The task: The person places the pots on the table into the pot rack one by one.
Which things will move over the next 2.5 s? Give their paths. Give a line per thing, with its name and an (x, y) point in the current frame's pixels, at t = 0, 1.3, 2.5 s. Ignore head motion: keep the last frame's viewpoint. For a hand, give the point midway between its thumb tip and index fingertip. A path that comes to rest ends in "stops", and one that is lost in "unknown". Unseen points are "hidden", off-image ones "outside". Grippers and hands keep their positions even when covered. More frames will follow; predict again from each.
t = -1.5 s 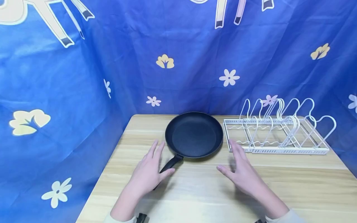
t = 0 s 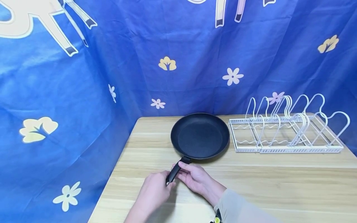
black frying pan: (199, 138) (212, 117) (285, 78)
left hand: (165, 181) (185, 181) (245, 171)
right hand: (168, 163) (185, 161) (244, 144)

